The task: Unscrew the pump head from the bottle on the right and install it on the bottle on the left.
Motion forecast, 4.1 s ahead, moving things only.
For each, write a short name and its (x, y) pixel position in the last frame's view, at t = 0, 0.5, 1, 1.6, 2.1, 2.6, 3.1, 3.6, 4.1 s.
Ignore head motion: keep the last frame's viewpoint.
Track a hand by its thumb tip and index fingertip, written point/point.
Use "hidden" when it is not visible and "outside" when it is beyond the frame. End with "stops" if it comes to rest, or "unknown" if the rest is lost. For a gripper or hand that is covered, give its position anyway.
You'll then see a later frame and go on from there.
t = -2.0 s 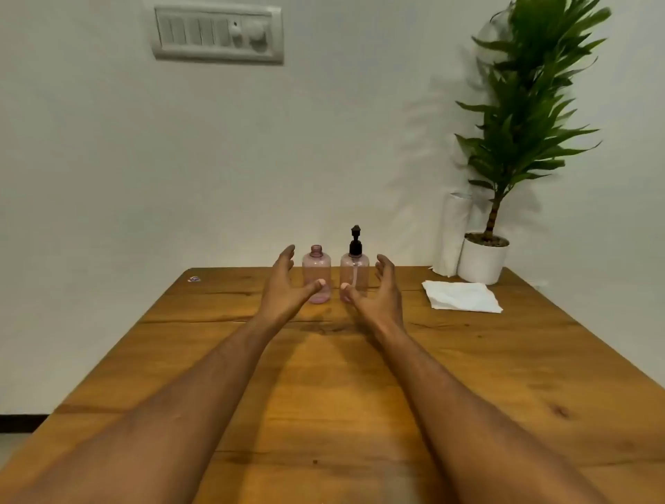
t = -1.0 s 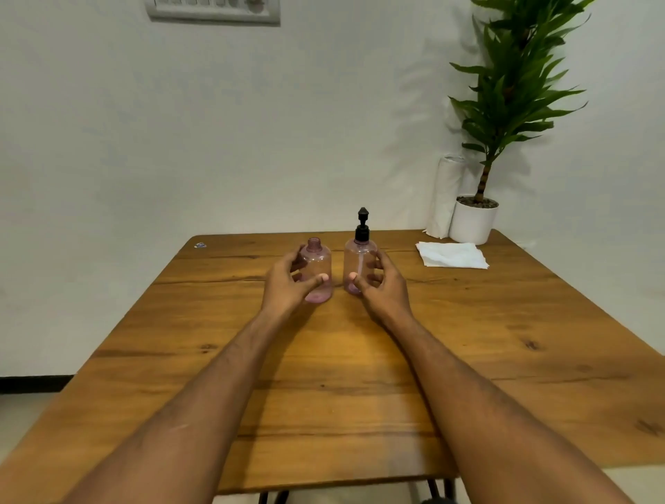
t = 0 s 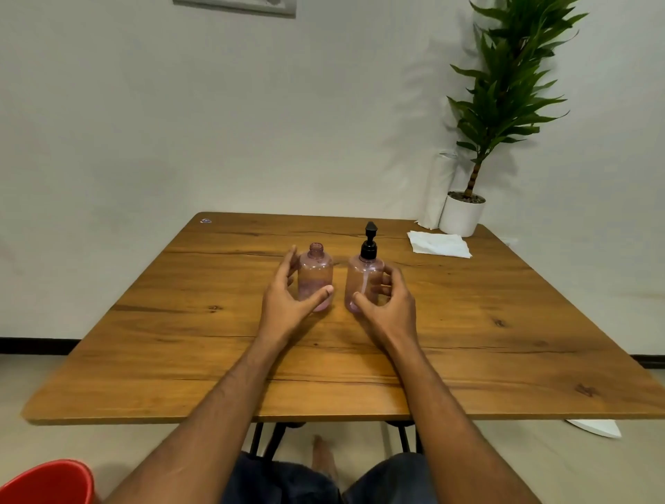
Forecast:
empty pink translucent bottle: (365, 283) (379, 287) (379, 292) stops
black pump head with tube: (369, 244) (381, 247) (383, 245) (388, 249) stops
left hand: (329, 291)/(290, 245) (377, 265)/(367, 238) (385, 264)/(388, 249) (389, 264)/(366, 243) (408, 261)/(388, 252) (376, 265)/(370, 232) (395, 277)/(375, 228) (398, 268)/(378, 230) (389, 262)/(377, 220)
right hand: (353, 295)/(376, 265) (363, 299)/(380, 267) (369, 309)/(382, 277) (366, 301)/(387, 269) stops

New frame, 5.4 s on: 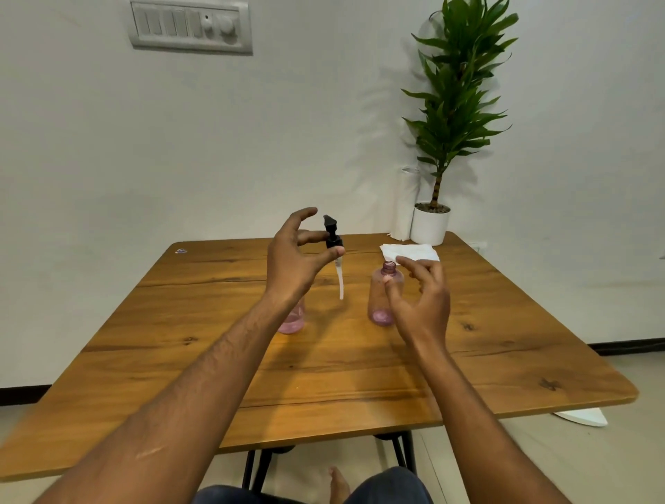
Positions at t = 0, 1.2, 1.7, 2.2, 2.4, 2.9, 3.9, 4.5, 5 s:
pink translucent bottle with soap: (293, 314) (276, 300) (269, 299) (271, 302) (273, 300) (277, 296) (281, 294) (278, 296) (275, 299)
black pump head with tube: (334, 237) (291, 184) (284, 239) (286, 260) stops
left hand: (346, 250)/(318, 210) (298, 315)/(274, 285) (296, 314)/(273, 283) stops
right hand: (385, 276)/(399, 255) (283, 198)/(297, 179) (277, 254)/(288, 233) (275, 277)/(289, 258) (272, 267)/(289, 245) (285, 268)/(291, 250) (290, 273)/(283, 256) (279, 262)/(290, 249) (284, 270)/(290, 255)

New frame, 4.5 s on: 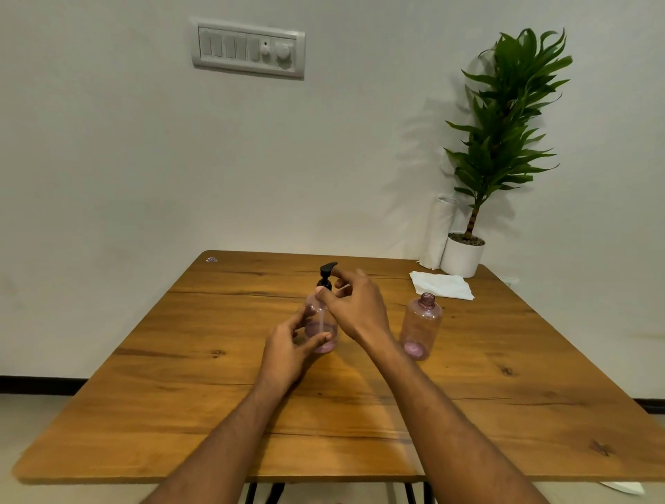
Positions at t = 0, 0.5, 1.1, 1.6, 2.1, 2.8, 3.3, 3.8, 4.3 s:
right hand: (317, 284)/(328, 271) (321, 293)/(328, 277) (318, 293)/(329, 287) (312, 291)/(327, 278) (318, 288)/(327, 274) (306, 287)/(328, 282) (310, 289)/(323, 281) (314, 289)/(320, 288) (316, 285)/(316, 281)

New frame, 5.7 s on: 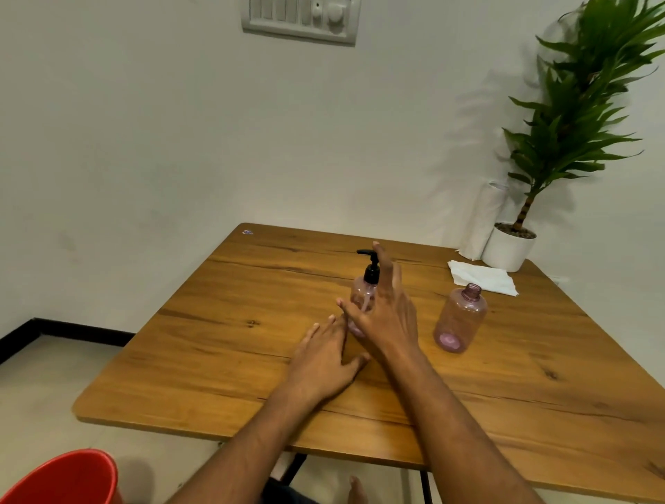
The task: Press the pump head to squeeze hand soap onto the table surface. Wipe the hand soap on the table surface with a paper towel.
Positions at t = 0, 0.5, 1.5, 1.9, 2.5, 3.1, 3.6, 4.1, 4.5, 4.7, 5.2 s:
pink translucent bottle with soap: (363, 304) (362, 303) (362, 302) (361, 302) (369, 307) (387, 287) stops
black pump head with tube: (372, 268) (374, 267) (373, 267) (373, 267) (376, 269) (396, 251) stops
white paper towel sheet: (482, 277) (482, 277) (482, 277) (482, 277) (482, 277) (482, 277) (482, 277) (482, 277) (476, 270) (493, 251) (557, 223)
left hand: (369, 350)/(352, 307) (346, 368)/(333, 327) (344, 369)/(331, 328) (343, 369)/(331, 328) (340, 360)/(337, 321) (381, 267)/(385, 276) (415, 340)/(424, 362) (425, 356)/(426, 357) (428, 366)/(425, 365) (429, 369)/(425, 366) (412, 379)/(414, 371)
right hand: (339, 300)/(379, 242) (345, 298)/(380, 247) (344, 296)/(375, 251) (345, 295)/(376, 251) (349, 311)/(385, 276) (381, 281)/(420, 258) (513, 289)/(511, 287) (458, 274)/(463, 277) (480, 258)/(477, 262) (514, 241)/(506, 248) (602, 207)/(573, 202)

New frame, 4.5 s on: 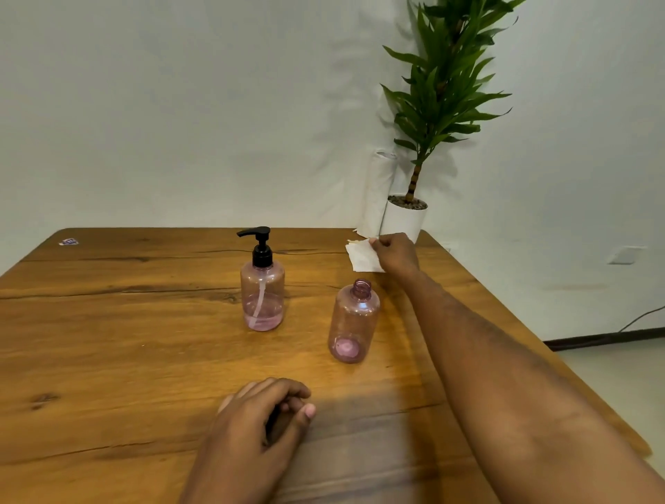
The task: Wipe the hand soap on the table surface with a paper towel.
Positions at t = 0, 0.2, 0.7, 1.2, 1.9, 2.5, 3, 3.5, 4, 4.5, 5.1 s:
white paper towel sheet: (372, 253) (386, 229) (444, 193) (189, 412) (148, 357) (86, 351) (25, 394) outside (71, 337) (121, 324) (133, 305)
left hand: (313, 408)/(312, 401) (314, 411)/(312, 402) (295, 429)/(299, 414) (109, 474)/(131, 455) outside outside outside outside outside outside outside
right hand: (375, 238)/(374, 242) (406, 216)/(399, 224) (488, 169)/(458, 165) (235, 321)/(232, 299) (110, 378)/(129, 336) (87, 362)/(84, 333) (15, 418)/(6, 380) (47, 389)/(14, 387) (44, 358)/(68, 317) (94, 342)/(107, 310) (108, 317)/(119, 292)

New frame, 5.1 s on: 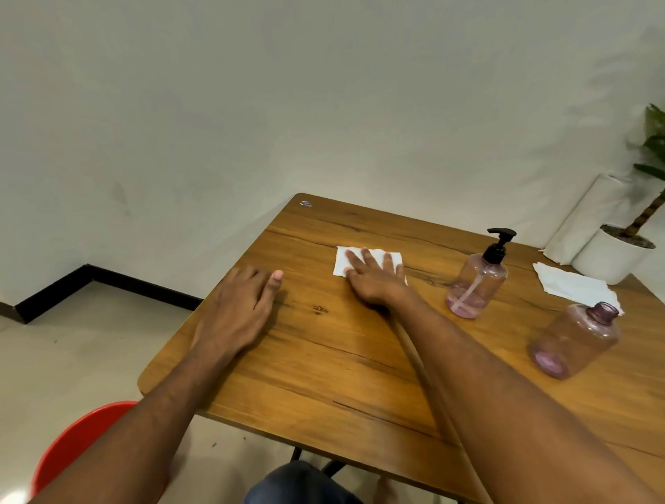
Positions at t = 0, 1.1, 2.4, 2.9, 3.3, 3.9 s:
pink translucent bottle with soap: (476, 287) (485, 288) (447, 262) stops
black pump head with tube: (497, 247) (500, 247) (460, 225) stops
white paper towel sheet: (369, 264) (437, 328) (414, 333) (377, 287) (336, 327) (326, 358)
left hand: (277, 275)/(272, 281) (515, 305)/(488, 249) (462, 272)/(452, 232) (305, 298)/(301, 272) (289, 308)/(294, 298) (318, 351)/(324, 321)
right hand: (347, 267)/(349, 251) (379, 338)/(378, 306) (383, 343)/(377, 308) (350, 292)/(347, 269) (318, 340)/(304, 309) (327, 343)/(323, 336)

